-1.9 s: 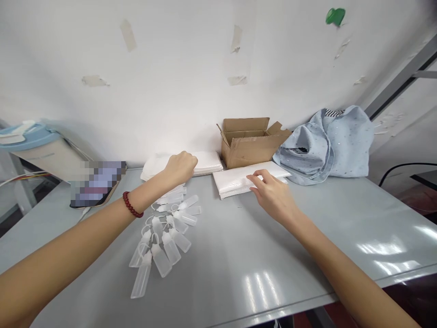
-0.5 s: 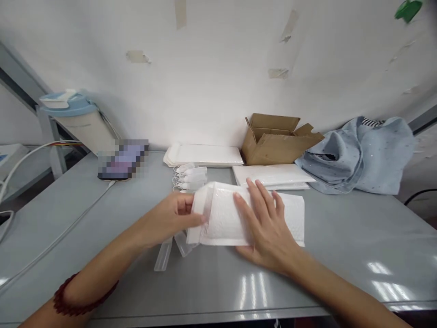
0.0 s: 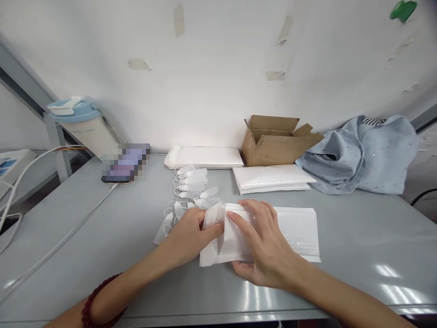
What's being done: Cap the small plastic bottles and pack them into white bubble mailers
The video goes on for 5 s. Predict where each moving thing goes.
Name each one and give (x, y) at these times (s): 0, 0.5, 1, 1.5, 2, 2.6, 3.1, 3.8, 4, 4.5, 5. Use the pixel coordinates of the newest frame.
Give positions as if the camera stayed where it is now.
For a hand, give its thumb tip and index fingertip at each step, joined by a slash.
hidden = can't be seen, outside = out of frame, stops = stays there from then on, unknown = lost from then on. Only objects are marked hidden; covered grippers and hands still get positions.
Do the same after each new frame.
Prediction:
white bubble mailer: (259, 235) (260, 233) (265, 229) (263, 229) (260, 230) (256, 234) (266, 219) (271, 218) (268, 220) (275, 212) (268, 216)
small translucent plastic bottle: hidden hidden hidden hidden hidden hidden (200, 203) (207, 191) (220, 214) hidden hidden
small translucent plastic bottle: hidden hidden hidden hidden hidden hidden hidden (204, 206) (205, 205) (208, 204) (202, 196)
left hand: (225, 227)/(213, 240) (221, 216)/(206, 228) (215, 217)/(205, 230) (215, 213)/(200, 226) (220, 214)/(212, 221) (215, 219)/(216, 230) (200, 194)/(196, 198) (192, 193)/(187, 202) (208, 209)/(207, 219) (195, 202)/(194, 204) (186, 192)/(182, 201)
right hand: (241, 253)/(230, 215) (237, 243)/(228, 221) (239, 240)/(226, 223) (240, 246)/(226, 222) (247, 242)/(229, 225) (244, 247)/(225, 231) (254, 226)/(242, 199) (255, 224)/(242, 193) (253, 228)/(240, 197) (260, 219)/(249, 189) (258, 225)/(244, 191)

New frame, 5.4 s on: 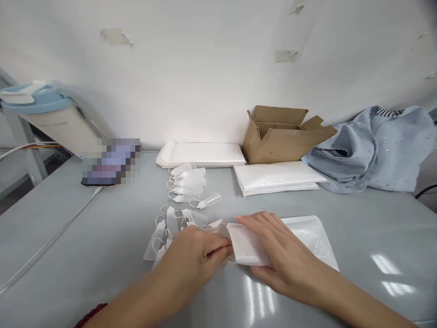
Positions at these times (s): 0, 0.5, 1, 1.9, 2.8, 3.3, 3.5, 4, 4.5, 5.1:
white bubble mailer: (274, 243) (285, 224) (287, 222) (275, 243) (284, 249) (285, 249) (281, 246) (282, 252) (262, 251) (265, 251)
small translucent plastic bottle: (210, 200) (210, 200) (203, 193) hidden hidden hidden hidden hidden hidden hidden
left hand: (225, 237)/(222, 263) (193, 200)/(186, 212) (192, 196)/(187, 204) (220, 230)/(223, 238) (219, 241)/(220, 264) (223, 242)/(228, 259) (222, 229)/(221, 226) (228, 230)/(216, 244) (226, 255)/(224, 263) (228, 268)/(225, 264)
right hand: (258, 254)/(236, 221) (264, 225)/(251, 193) (268, 225)/(251, 193) (254, 247)/(233, 216) (255, 253)/(229, 226) (249, 250)/(231, 222) (248, 251)/(234, 221) (251, 262)/(241, 218) (259, 260)/(242, 215) (253, 253)/(238, 214)

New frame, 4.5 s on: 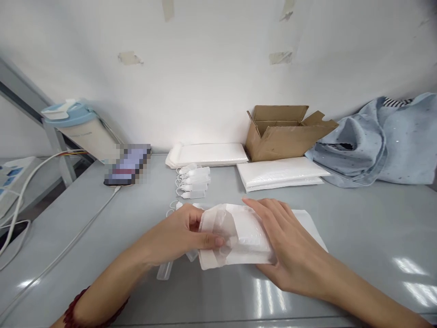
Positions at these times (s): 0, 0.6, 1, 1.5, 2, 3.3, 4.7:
white bubble mailer: (261, 237) (266, 239) (268, 240) (271, 239) (260, 225) (275, 222) (283, 164)
left hand: (228, 239)/(227, 246) (231, 251)/(228, 249) (230, 247)/(218, 248) (231, 235)/(213, 239) (213, 212)/(211, 222) (222, 237)/(230, 219) (230, 164)/(226, 172)
right hand: (261, 248)/(243, 206) (255, 242)/(239, 206) (256, 247)/(238, 209) (252, 249)/(233, 209) (249, 232)/(230, 213) (249, 232)/(230, 224) (290, 171)/(280, 163)

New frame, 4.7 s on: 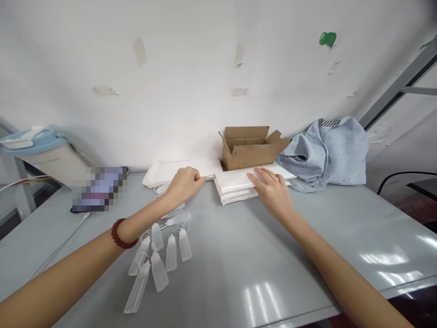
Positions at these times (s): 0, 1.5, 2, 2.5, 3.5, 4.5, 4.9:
white bubble mailer: (183, 170) (195, 204) (204, 225) (203, 227) (225, 248) (242, 225) (244, 223)
small translucent plastic bottle: (185, 245) (185, 245) (185, 245) (185, 245) hidden (195, 249) (191, 232)
left hand: (204, 181)/(201, 189) (199, 232)/(209, 225) (207, 264)/(217, 255) (169, 206)/(179, 195) (196, 227)/(182, 235) (184, 240)/(191, 247) (176, 236)/(181, 235)
right hand: (258, 183)/(249, 176) (225, 239)/(214, 213) (230, 254)/(219, 205) (237, 252)/(215, 213) (229, 257)/(204, 227) (236, 230)/(222, 212) (236, 231)/(222, 212)

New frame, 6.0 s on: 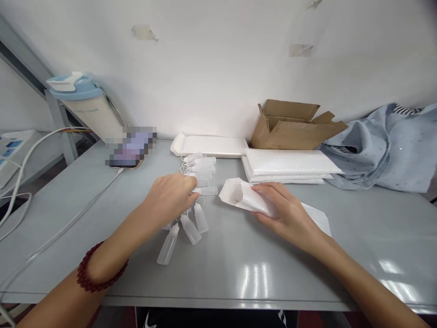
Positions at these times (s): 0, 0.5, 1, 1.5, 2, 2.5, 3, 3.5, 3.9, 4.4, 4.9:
white bubble mailer: (274, 206) (276, 208) (279, 208) (279, 211) (277, 220) (275, 221) (275, 212) (281, 215) (282, 225) stops
small translucent plastic bottle: (207, 190) (208, 194) (213, 191) (220, 195) hidden hidden hidden hidden hidden hidden hidden
small translucent plastic bottle: (201, 218) (201, 218) (201, 218) (201, 218) (201, 218) (202, 218) (202, 218) (209, 194) hidden hidden hidden
left hand: (195, 194)/(191, 199) (198, 196)/(192, 201) (208, 192)/(198, 204) (217, 193)/(211, 205) (226, 213)/(225, 226) (223, 221)/(220, 234) (193, 205)/(205, 208) (199, 198)/(200, 202) (225, 217)/(230, 229) (229, 213)/(231, 229) (227, 214)/(233, 221)
right hand: (259, 211)/(250, 191) (258, 211)/(249, 192) (260, 212)/(249, 192) (260, 215)/(249, 195) (257, 224)/(244, 201) (257, 224)/(242, 204) (261, 218)/(248, 197) (262, 222)/(248, 199) (257, 236)/(239, 214) (260, 230)/(240, 207) (255, 228)/(239, 206)

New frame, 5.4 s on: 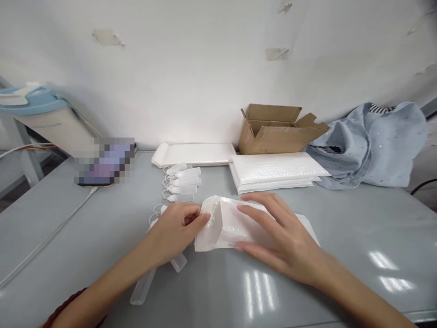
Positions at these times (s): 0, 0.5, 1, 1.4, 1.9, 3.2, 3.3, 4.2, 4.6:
white bubble mailer: (255, 226) (266, 239) (269, 239) (270, 241) (289, 229) (291, 206) (289, 206) (286, 207) (284, 206)
left hand: (211, 216)/(193, 234) (214, 223)/(213, 238) (200, 239)/(219, 221) (202, 239)/(220, 218) (221, 231)/(221, 249) (197, 158)/(193, 155) (201, 160)/(197, 155) (205, 158)/(204, 162) (204, 152)/(203, 154)
right hand: (241, 244)/(236, 215) (233, 242)/(224, 234) (222, 268)/(218, 246) (226, 262)/(213, 249) (258, 236)/(239, 226) (281, 221)/(281, 224) (281, 220)/(281, 224) (283, 220)/(289, 228) (281, 221)/(288, 228)

